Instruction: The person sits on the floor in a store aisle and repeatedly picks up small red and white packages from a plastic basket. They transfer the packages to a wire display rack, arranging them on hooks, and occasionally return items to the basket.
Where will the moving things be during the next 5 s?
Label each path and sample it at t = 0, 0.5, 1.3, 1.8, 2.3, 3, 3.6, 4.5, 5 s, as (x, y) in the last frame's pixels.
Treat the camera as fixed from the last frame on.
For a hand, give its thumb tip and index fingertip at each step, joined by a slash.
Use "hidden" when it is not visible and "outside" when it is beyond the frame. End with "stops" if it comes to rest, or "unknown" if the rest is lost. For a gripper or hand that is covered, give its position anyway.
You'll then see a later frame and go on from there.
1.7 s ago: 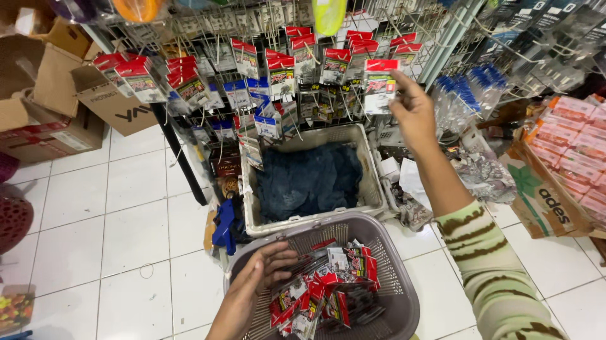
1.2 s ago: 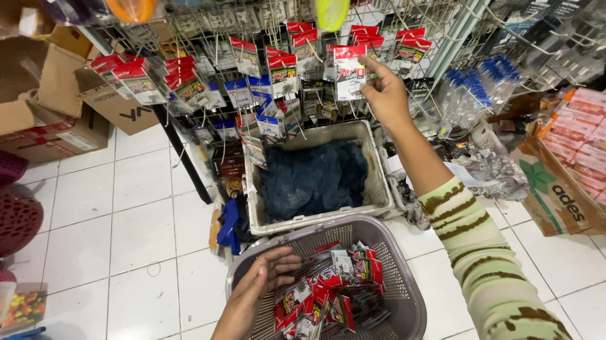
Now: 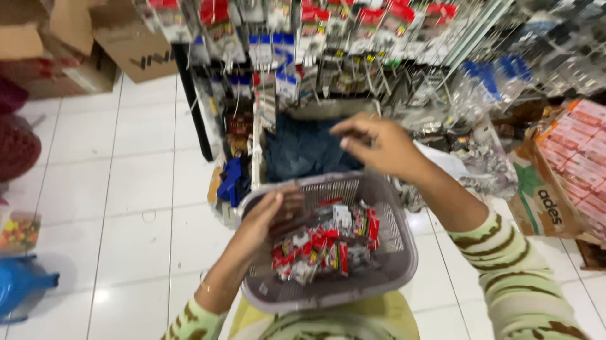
red and white packet: hidden hidden hidden hidden (305, 193) (368, 173) (380, 184) (347, 153) (290, 91)
bunch of red and white packets: hidden hidden hidden (299, 227) (288, 226) (283, 237) (289, 231) (291, 221) (289, 225)
left hand: (288, 190)/(302, 186) (280, 199)/(292, 185) (280, 201)/(290, 185) (256, 218)/(283, 185) (301, 237)/(296, 251) (302, 230)/(312, 219) (299, 230)/(310, 213) (301, 219)/(315, 208) (299, 223)/(316, 211)
right hand: (344, 142)/(333, 128) (313, 233)/(307, 220) (303, 227)/(305, 221) (321, 227)/(317, 225) (306, 229)/(304, 222) (363, 154)/(359, 143) (379, 163)/(369, 159) (356, 130)/(358, 124) (296, 76)/(288, 57)

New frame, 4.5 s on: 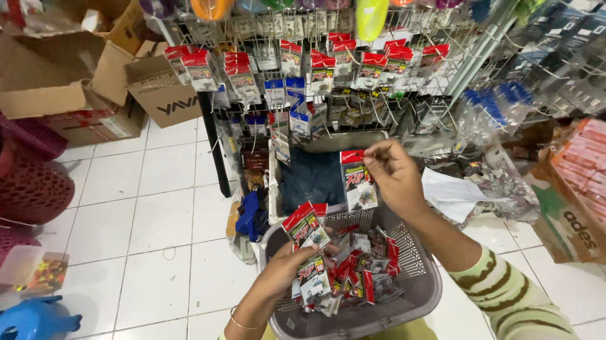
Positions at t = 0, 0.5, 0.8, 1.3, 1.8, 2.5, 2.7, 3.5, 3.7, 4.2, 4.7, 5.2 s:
red and white packet: (359, 180) (305, 129) (267, 113) (203, 87) (200, 75) stops
bunch of red and white packets: (310, 247) (308, 252) (306, 251) (287, 250) (280, 245) (283, 249) (299, 260) (308, 241) (307, 237) (304, 253) (306, 247) (303, 244)
red and white packet: hidden hidden hidden hidden hidden hidden hidden (305, 214) (303, 211) (309, 214) (377, 93) (361, 86)
left hand: (320, 245)/(332, 235) (318, 249)/(333, 237) (314, 250)/(329, 238) (292, 249)/(309, 235) (287, 246)/(302, 234) (289, 246)/(305, 234) (307, 257)/(321, 245) (337, 234)/(320, 227) (335, 239)/(331, 232) (330, 250)/(328, 250) (317, 255)/(326, 235) (318, 250)/(314, 233)
right hand: (366, 159)/(367, 154) (309, 115)/(301, 100) (266, 100)/(258, 92) (197, 76)/(193, 66) (198, 68)/(192, 55) (218, 150)/(208, 119) (298, 204)/(299, 196) (340, 236)/(338, 232) (342, 225)/(338, 217) (318, 219)/(321, 211) (384, 96)/(388, 74) (368, 86)/(370, 67)

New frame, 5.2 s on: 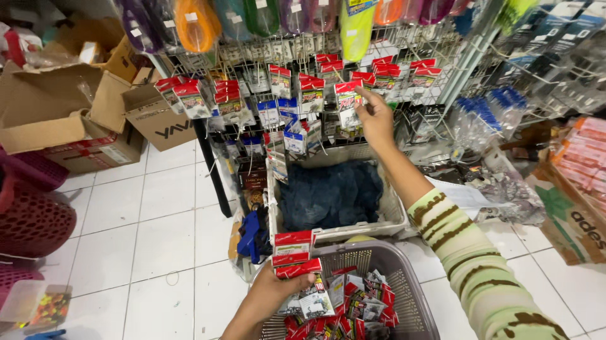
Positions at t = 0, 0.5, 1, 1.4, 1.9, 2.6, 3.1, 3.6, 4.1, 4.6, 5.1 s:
bunch of red and white packets: (299, 269) (301, 269) (289, 259) (280, 247) (276, 240) (277, 253) (271, 251) (270, 251) (271, 250) (273, 243) (274, 237)
red and white packet: (349, 104) (339, 93) (361, 88) stops
red and white packet: hidden hidden hidden (292, 270) (304, 252) (407, 167) (447, 90) (433, 89) (429, 86) stops
red and white packet: hidden hidden hidden hidden hidden (310, 273) (312, 259) (314, 254) (315, 258) (310, 261) (314, 277)
left hand: (315, 275)/(311, 257) (315, 274)/(312, 259) (305, 261)/(304, 252) (305, 248)/(297, 245) (297, 259)/(295, 240) (297, 261)/(284, 244) (292, 256)/(283, 246) (291, 256)/(280, 243) (293, 256)/(283, 243) (296, 251)/(275, 231) (298, 259)/(294, 245)
right hand: (355, 105)/(356, 86) (344, 103)/(345, 79) (325, 129)/(324, 115) (317, 280)/(308, 236) (319, 261)/(313, 218) (407, 186)/(418, 149) (445, 103)/(457, 76) (431, 100)/(442, 77) (427, 102)/(439, 73) (337, 206)/(332, 182) (312, 260)/(310, 204)

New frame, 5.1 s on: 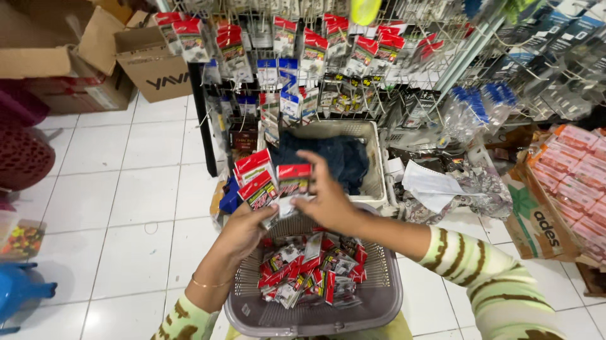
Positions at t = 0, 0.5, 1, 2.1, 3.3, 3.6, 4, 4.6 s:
red and white packet: (294, 191) (349, 159) (427, 96) (429, 64) (425, 58) stops
red and white packet: (262, 199) (266, 196) (270, 198) (271, 194) (326, 162) (379, 138) (396, 133) (399, 133)
left hand: (278, 207)/(276, 195) (279, 202)/(280, 180) (274, 206)/(281, 192) (275, 202)/(276, 192) (278, 203)/(286, 196) stops
right hand: (291, 204)/(297, 152) (350, 181)/(372, 132) (431, 103)/(444, 75) (425, 70)/(448, 42) (335, 169)/(347, 147) (387, 148)/(413, 124) (400, 157)/(421, 121) (400, 153)/(416, 123)

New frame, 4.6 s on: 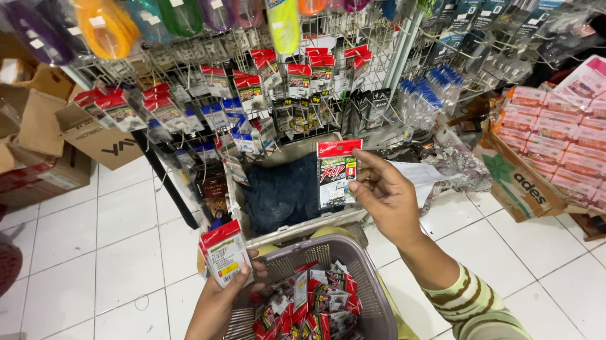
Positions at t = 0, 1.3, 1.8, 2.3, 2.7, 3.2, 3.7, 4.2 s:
bunch of red and white packets: (226, 253) (225, 253) (223, 251) (228, 250) (230, 256) (234, 262) (242, 261) (250, 260)
red and white packet: (338, 174) (306, 85) (299, 85) stops
red and white packet: hidden hidden hidden hidden (249, 256) (270, 241) (302, 220) (298, 224)
left hand: (248, 265)/(254, 252) (246, 264)/(255, 252) (241, 261)/(253, 251) (241, 260)/(254, 242) (261, 268)/(262, 252) (221, 263)/(262, 257) (210, 265)/(258, 242) (254, 269)/(253, 251)
right hand: (351, 186)/(357, 152) (313, 92)/(311, 67) (308, 100)/(305, 72) (288, 165)/(280, 150) (270, 269)/(272, 227) (294, 244)/(282, 216) (329, 196)/(291, 207) (305, 216)/(299, 204)

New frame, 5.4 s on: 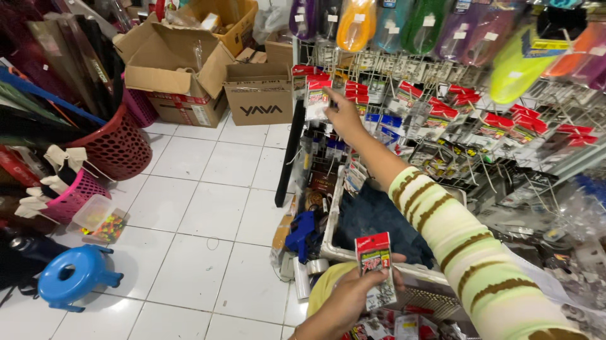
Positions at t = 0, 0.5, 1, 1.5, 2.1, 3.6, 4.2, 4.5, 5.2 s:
bunch of red and white packets: (376, 270) (376, 270) (371, 262) (359, 262) (365, 266) (381, 277) (374, 263) (356, 255) (358, 258)
red and white packet: hidden hidden hidden (389, 264) (407, 239) (315, 93) stops
red and white packet: hidden hidden hidden hidden hidden hidden hidden (374, 258) (389, 247)
left hand: (387, 270)/(402, 259) (388, 272)/(401, 259) (377, 267)/(394, 248) (407, 274)/(390, 255) (361, 249)/(383, 256) (383, 256)/(405, 287) (383, 263)/(394, 250) (382, 260)/(371, 251) (369, 254)/(373, 250)
right hand: (326, 109)/(323, 85) (321, 107)/(322, 84) (339, 182)/(331, 170) (406, 286)/(407, 243) (423, 243)/(426, 211) (324, 100)/(323, 84) (353, 202)/(344, 194) (400, 253)/(391, 237) (407, 259)/(404, 242)

